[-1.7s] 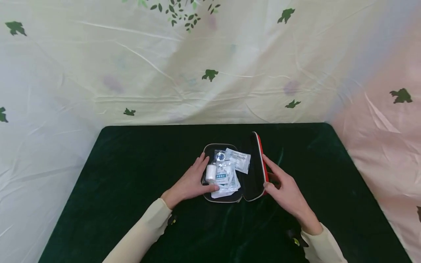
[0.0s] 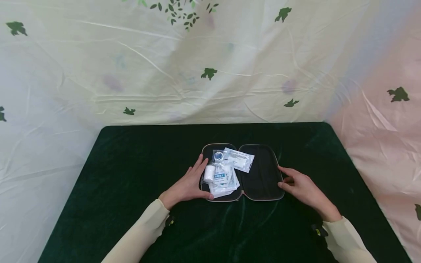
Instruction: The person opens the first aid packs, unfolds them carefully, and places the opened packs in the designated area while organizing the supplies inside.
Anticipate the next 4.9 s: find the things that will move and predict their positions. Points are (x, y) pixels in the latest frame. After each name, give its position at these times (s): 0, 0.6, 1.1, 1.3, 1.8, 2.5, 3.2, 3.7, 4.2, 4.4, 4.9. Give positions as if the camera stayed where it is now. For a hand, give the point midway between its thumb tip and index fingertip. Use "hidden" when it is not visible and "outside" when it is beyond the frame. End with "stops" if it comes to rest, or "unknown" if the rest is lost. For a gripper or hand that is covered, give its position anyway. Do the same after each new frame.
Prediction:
long white swab packet: (239, 160) (239, 160) (238, 161) (237, 160) (241, 162) (251, 161) (267, 158) (272, 160) (271, 162) (269, 162) (267, 162)
right hand: (279, 173) (246, 149) (237, 151) (236, 151) (241, 151) (255, 155) (273, 150) (278, 155) (278, 157) (276, 157) (273, 158)

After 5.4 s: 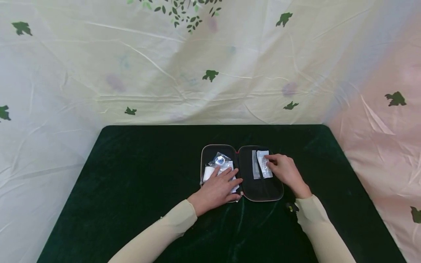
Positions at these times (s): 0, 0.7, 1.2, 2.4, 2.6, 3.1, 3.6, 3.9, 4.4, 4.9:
long white swab packet: (262, 164) (256, 164) (254, 165) (249, 164) stops
left hand: (242, 189) (242, 188) (242, 189) (239, 185) (231, 182) (220, 181) (215, 182) (215, 183) unknown
right hand: (267, 160) (263, 158) (263, 157) (261, 156) (261, 157) (246, 165) (236, 172) (230, 173) (222, 172) (220, 171)

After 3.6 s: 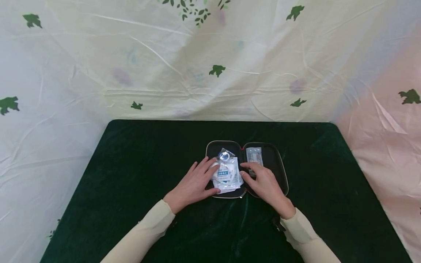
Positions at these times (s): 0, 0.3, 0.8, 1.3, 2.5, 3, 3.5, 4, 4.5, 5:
small blue-and-white wipe sachet: (223, 173) (223, 173) (223, 174) (223, 174) (248, 173) (261, 175) (273, 177) (281, 179) (280, 181) (277, 184)
right hand: (241, 169) (235, 170) (227, 168) (225, 168) (251, 166) (265, 167) (278, 169) (285, 171) (284, 173) (279, 176)

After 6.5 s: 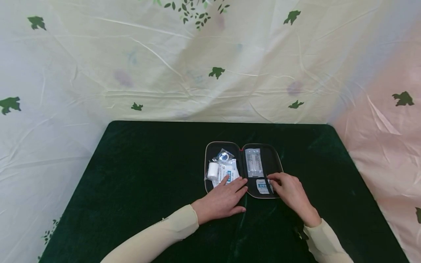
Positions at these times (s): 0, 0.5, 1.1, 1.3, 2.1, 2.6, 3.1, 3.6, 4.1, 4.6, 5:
right hand: (270, 180) (267, 178) (266, 174) (265, 174) (264, 177) (265, 175) (267, 172) (260, 170) (245, 172) (241, 174) (239, 175)

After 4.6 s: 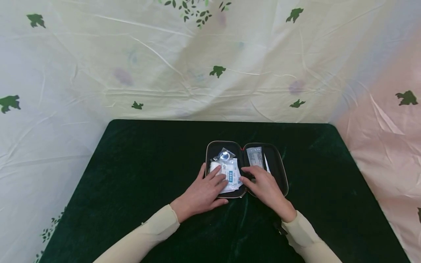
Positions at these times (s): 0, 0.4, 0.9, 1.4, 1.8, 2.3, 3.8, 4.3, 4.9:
small blue-and-white wipe sachet: (231, 176) (235, 178) (237, 179) (237, 179) (245, 174) (258, 174) (278, 180) (277, 181) (273, 184)
left hand: (229, 192) (233, 195) (233, 196) (233, 196) (239, 194) (247, 197) unknown
right hand: (242, 174) (240, 174) (241, 176) (242, 174) (251, 170) (264, 169) (285, 174) (281, 175) (277, 177)

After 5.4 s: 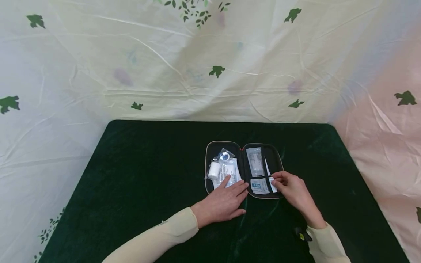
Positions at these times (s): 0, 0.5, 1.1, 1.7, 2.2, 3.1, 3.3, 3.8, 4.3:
long white swab packet: (228, 172) (228, 172) (228, 172) (228, 172) (228, 172) (228, 172) (228, 174) (227, 175) (231, 180)
right hand: (273, 179) (272, 180) (271, 181) (270, 179) (270, 175) (238, 173) (236, 173) (232, 180) (235, 186)

